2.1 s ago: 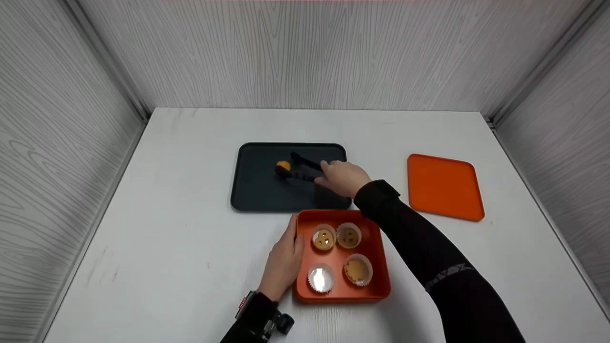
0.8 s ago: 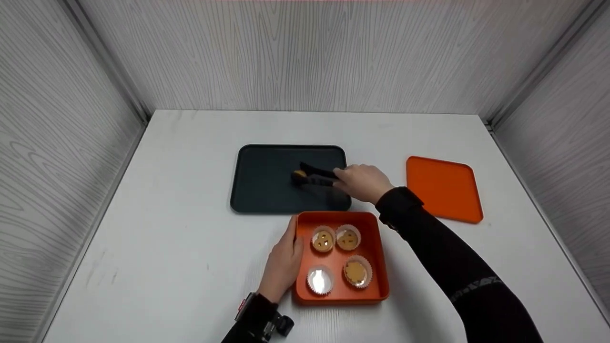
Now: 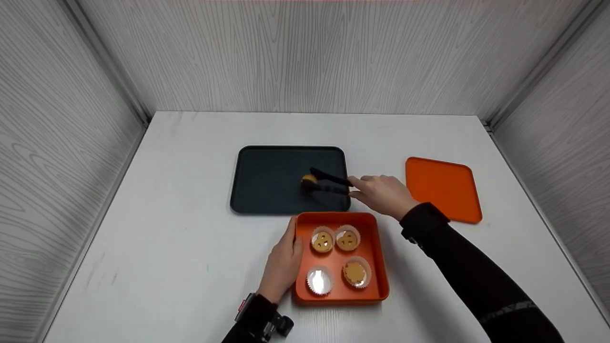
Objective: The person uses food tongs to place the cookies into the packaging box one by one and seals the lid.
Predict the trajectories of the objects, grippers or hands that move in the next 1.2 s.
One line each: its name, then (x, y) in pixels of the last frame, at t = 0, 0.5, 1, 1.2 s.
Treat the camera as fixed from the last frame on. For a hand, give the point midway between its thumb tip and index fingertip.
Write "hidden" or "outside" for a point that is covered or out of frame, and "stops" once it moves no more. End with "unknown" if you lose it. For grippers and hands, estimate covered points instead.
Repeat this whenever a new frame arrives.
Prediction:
round golden cookie: (309, 180) (316, 178) (324, 182) (327, 192)
black-tipped metal food tongs: (348, 188) (360, 190) (374, 199) (380, 208)
right hand: (346, 185) (358, 189) (373, 198) (380, 207)

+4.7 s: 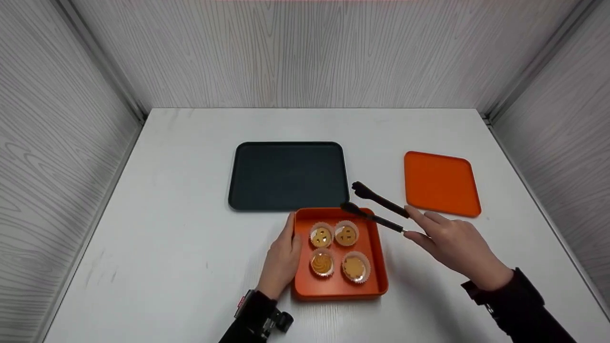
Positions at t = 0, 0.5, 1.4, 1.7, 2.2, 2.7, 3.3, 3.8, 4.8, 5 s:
black-tipped metal food tongs: (401, 220) (408, 206) (401, 211) (397, 213) (392, 214) stops
square orange box lid: (441, 183) (441, 183) (441, 183) (441, 183) (441, 183) (441, 183) (441, 183) (442, 181) (452, 177) (451, 169)
right hand: (401, 219) (407, 204) (401, 206) (396, 207) (389, 210) (389, 208) (405, 196) (432, 199) (457, 187) (461, 179)

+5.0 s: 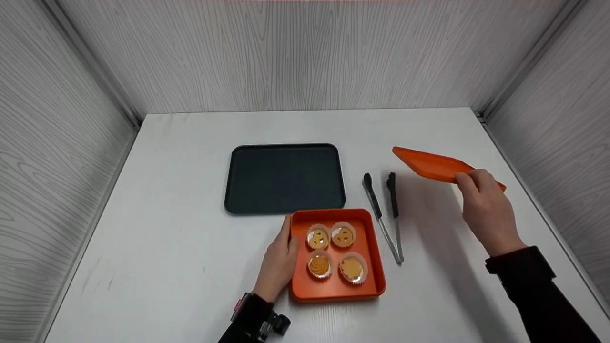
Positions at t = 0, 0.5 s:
square orange box lid: (444, 168) (403, 178)
right hand: (456, 177) (438, 171)

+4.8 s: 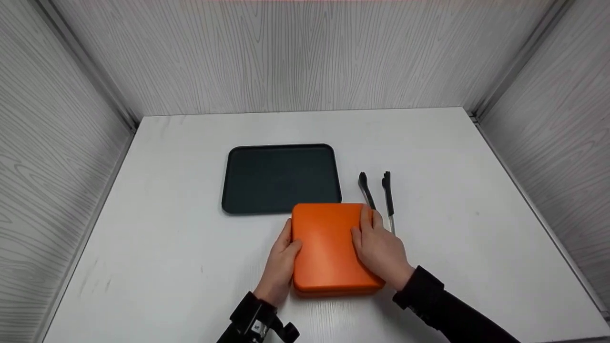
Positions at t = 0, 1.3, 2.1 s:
left hand: (291, 222) (320, 226) (327, 232)
right hand: (355, 212) (345, 230) (343, 231)

